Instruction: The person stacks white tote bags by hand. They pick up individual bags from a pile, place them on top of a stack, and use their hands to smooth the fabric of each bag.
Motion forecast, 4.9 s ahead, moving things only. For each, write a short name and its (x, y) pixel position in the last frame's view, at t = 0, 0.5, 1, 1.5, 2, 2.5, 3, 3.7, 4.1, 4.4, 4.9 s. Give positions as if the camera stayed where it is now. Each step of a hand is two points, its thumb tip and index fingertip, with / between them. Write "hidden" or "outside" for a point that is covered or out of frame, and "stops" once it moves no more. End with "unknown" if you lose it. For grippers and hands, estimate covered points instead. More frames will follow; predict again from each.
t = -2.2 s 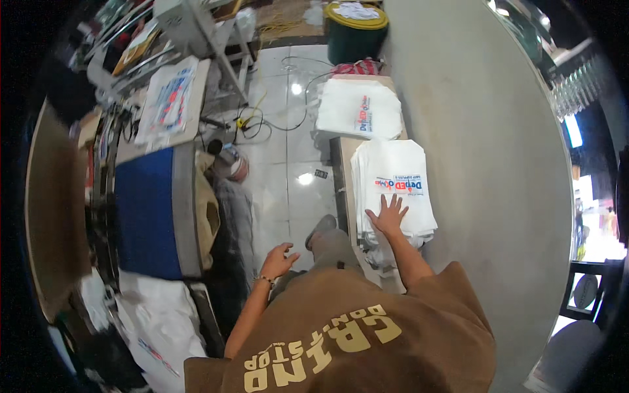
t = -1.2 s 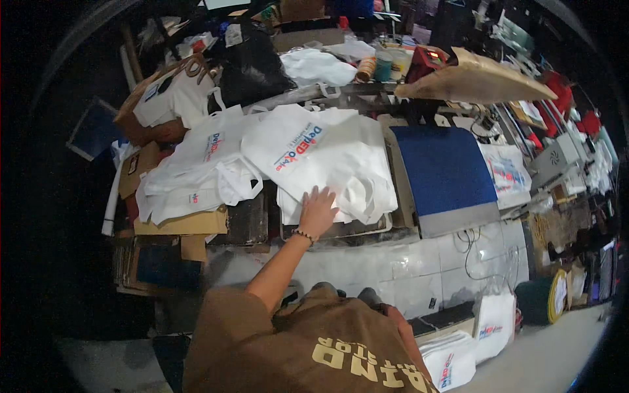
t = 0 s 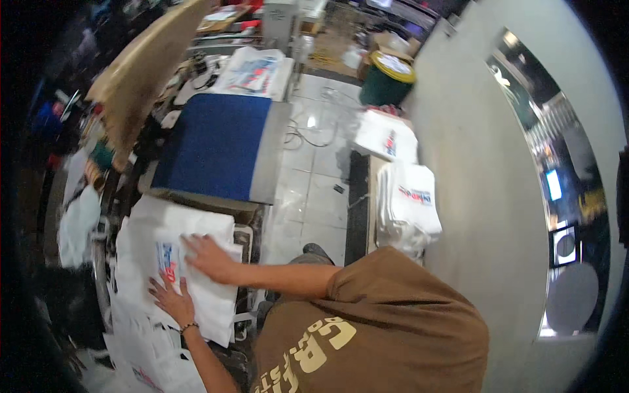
white printed tote bag: (175, 263) (181, 265) (181, 271) (180, 272) (180, 271) (178, 271) (177, 272) (229, 164) (245, 145) (231, 148) (231, 148)
translucent transfer film: hidden hidden (185, 266) (182, 268) (187, 266) (196, 272) (213, 273) (249, 375) hidden hidden hidden
left hand: (181, 278)/(158, 269) (173, 292)/(157, 284) (169, 295)/(166, 294) (196, 289)/(194, 288) (195, 286)/(193, 285) (223, 281)/(219, 277) (237, 286)/(237, 281) (211, 368)/(209, 366) (241, 382)/(231, 382) (168, 362)/(153, 361) (148, 345)/(144, 345)
right hand: (197, 262)/(188, 254) (200, 285)/(185, 266) (215, 252)/(205, 236) (216, 246)/(206, 234) (216, 246)/(206, 234) (212, 246)/(204, 234) (213, 246)/(203, 234) (261, 128)/(253, 123) (272, 113)/(261, 106) (220, 177)/(203, 172) (222, 281)/(216, 279)

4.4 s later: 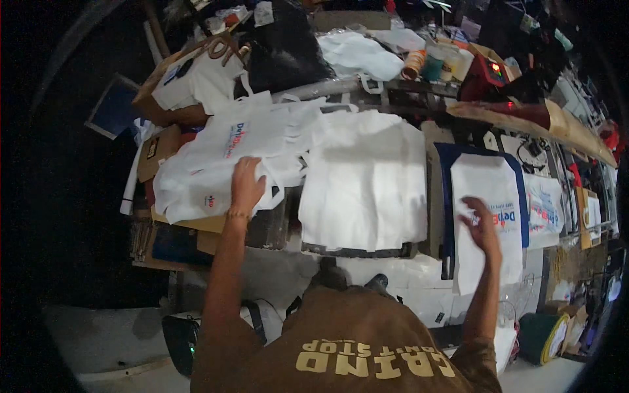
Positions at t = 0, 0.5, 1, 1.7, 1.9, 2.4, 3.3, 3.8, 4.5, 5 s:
white printed tote bag: (231, 144) (232, 139) (341, 124) (375, 194) (376, 195) (378, 196) (375, 194) (372, 192) (465, 215) (482, 220)
translucent transfer film: hidden hidden hidden hidden hidden (378, 197) (378, 210) (378, 244) (287, 252) (303, 249)
left hand: (263, 173)/(260, 157) (270, 144)/(269, 140) (295, 168)/(310, 167) (346, 183)/(340, 165) (345, 183)/(340, 166) (343, 181)/(338, 176) (370, 243)/(369, 243) (365, 276)/(371, 274) (293, 229)/(293, 222) (310, 216)/(311, 209)
right hand: (462, 216)/(464, 198) (366, 235)/(365, 227) (424, 183)/(401, 178) (403, 227)/(419, 207) (405, 229)/(422, 207) (407, 234)/(425, 213) (406, 235)/(426, 211) (405, 232)/(425, 203) (489, 243)/(503, 219) (506, 246)/(518, 223)

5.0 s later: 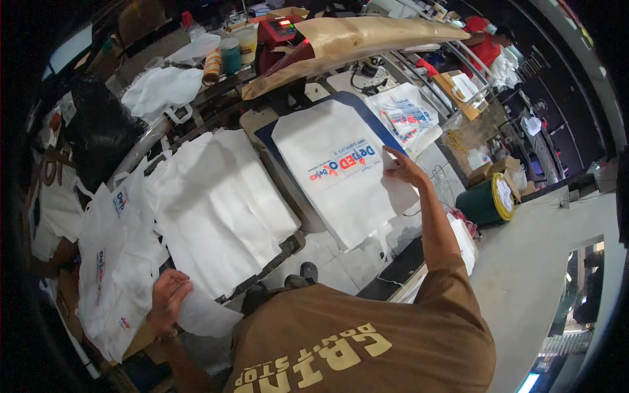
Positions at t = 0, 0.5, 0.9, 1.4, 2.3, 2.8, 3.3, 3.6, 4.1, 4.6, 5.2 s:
white printed tote bag: (342, 170) (346, 165) (342, 168) (330, 182) (363, 168) (343, 168) stops
white printed tote bag: (104, 275) (104, 275) (104, 275) (104, 275) (104, 275) (104, 275) (112, 249) (188, 202) (223, 221) stops
translucent transfer film: (206, 314) (208, 282) (200, 267) (200, 277) (231, 317) hidden hidden hidden hidden hidden hidden
left hand: (188, 284)/(185, 278) (170, 252)/(167, 249) (167, 250)/(163, 246) (171, 268)/(168, 261) (209, 314)/(208, 309) (137, 276)/(129, 277) (102, 272)/(98, 267) (211, 275)/(213, 265) (199, 233)/(185, 218) (200, 238)/(198, 236) (220, 250)/(220, 249)
right hand: (385, 173)/(384, 145) (394, 167)/(393, 145) (393, 170)/(397, 155) (384, 184)/(386, 167) (392, 163)/(393, 139) (352, 179)/(359, 156) (334, 171)/(341, 157) (280, 176)/(262, 188) (276, 238)/(279, 212) (278, 246)/(278, 207) (279, 247)/(279, 206)

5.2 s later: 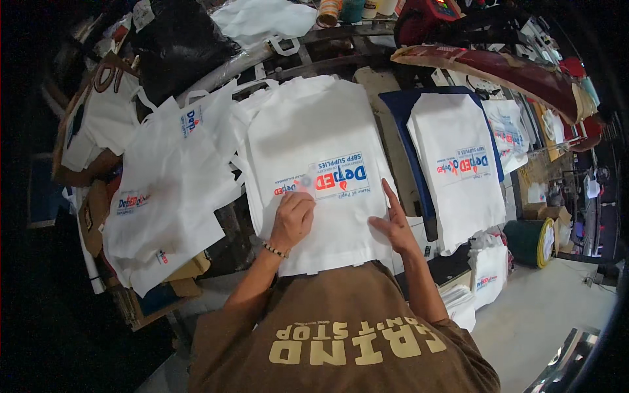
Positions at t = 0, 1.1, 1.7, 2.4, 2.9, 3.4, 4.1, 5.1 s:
white printed tote bag: (320, 180) (323, 178) (360, 177) (465, 167) stops
white printed tote bag: (147, 199) (147, 199) (147, 199) (147, 199) (147, 199) (145, 195) (130, 138) (312, 182)
translucent transfer film: (329, 179) (338, 204) (333, 282) hidden hidden hidden hidden hidden
left hand: (308, 206)/(310, 204) (340, 241)/(342, 238) (280, 272)/(279, 269) (232, 291)/(236, 288) (225, 211)/(217, 200) (167, 179)/(155, 183) (130, 165)/(131, 159) (275, 190)/(260, 172)
right hand: (372, 220)/(384, 180) (370, 220)/(381, 180) (404, 207)/(412, 162) (493, 182)/(495, 165) (450, 177)/(459, 156) (443, 182)/(454, 161) (409, 175)/(405, 170) (381, 227)/(377, 221)

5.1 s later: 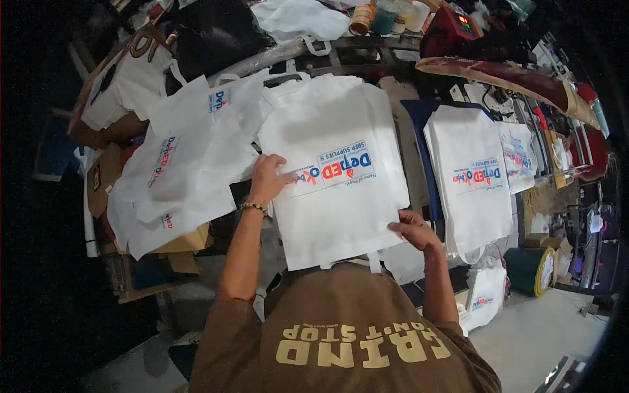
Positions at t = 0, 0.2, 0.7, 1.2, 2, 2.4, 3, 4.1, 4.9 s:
white printed tote bag: (329, 173) (330, 175) (329, 177) (330, 178) (332, 179) (330, 178) (369, 166) (476, 174) (476, 174)
white printed tote bag: (165, 165) (165, 165) (165, 165) (165, 165) (165, 165) (165, 165) (165, 165) (165, 161) (340, 158)
translucent transfer film: hidden hidden (333, 175) (335, 178) (341, 189) (344, 193) (313, 265) hidden hidden
left hand: (293, 175)/(281, 156) (292, 172)/(284, 160) (304, 191)/(305, 189) (316, 201)/(316, 198) (333, 222)/(333, 219) (340, 235)/(340, 232) (267, 246)/(266, 245) (199, 168)/(192, 160) (324, 237)/(328, 219)
right hand: (390, 225)/(387, 220) (379, 231)/(382, 209) (377, 237)/(381, 206) (378, 237)/(381, 206) (377, 238)/(382, 208) (377, 237)/(381, 208) (418, 221)/(425, 184) (422, 205)/(424, 179) (420, 167)/(392, 170)

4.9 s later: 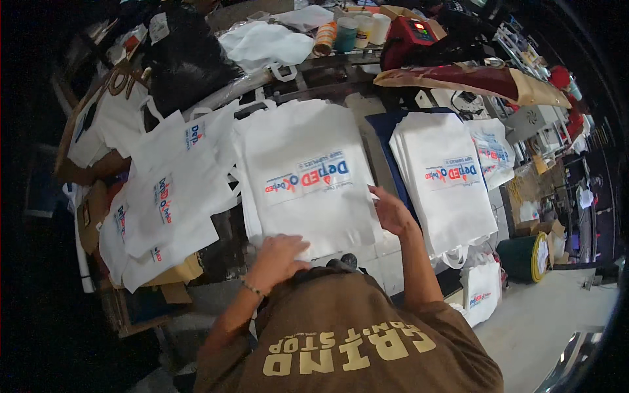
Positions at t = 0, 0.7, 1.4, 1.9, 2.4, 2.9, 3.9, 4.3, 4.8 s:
white printed tote bag: (447, 177) (447, 177) (447, 177) (447, 177) (447, 177) (447, 177) (470, 195) (543, 252) (549, 312)
white printed tote bag: (308, 181) (311, 185) (312, 189) (312, 188) (315, 188) (310, 183) (408, 233) (447, 167) (433, 160)
left hand: (303, 258)/(305, 240) (275, 181)/(273, 180) (313, 222)/(311, 219) (328, 240)/(328, 236) (288, 197)/(277, 184) (272, 199)/(243, 180) (349, 215)/(347, 185) (404, 158)/(395, 150) (394, 147)/(380, 150)
right hand: (388, 178)/(362, 185) (359, 226)/(363, 198) (362, 230)/(365, 202) (362, 231)/(363, 202) (363, 232)/(364, 201) (413, 191)/(423, 169) (493, 210)/(494, 194) (549, 281)/(554, 275) (547, 332)/(552, 331)

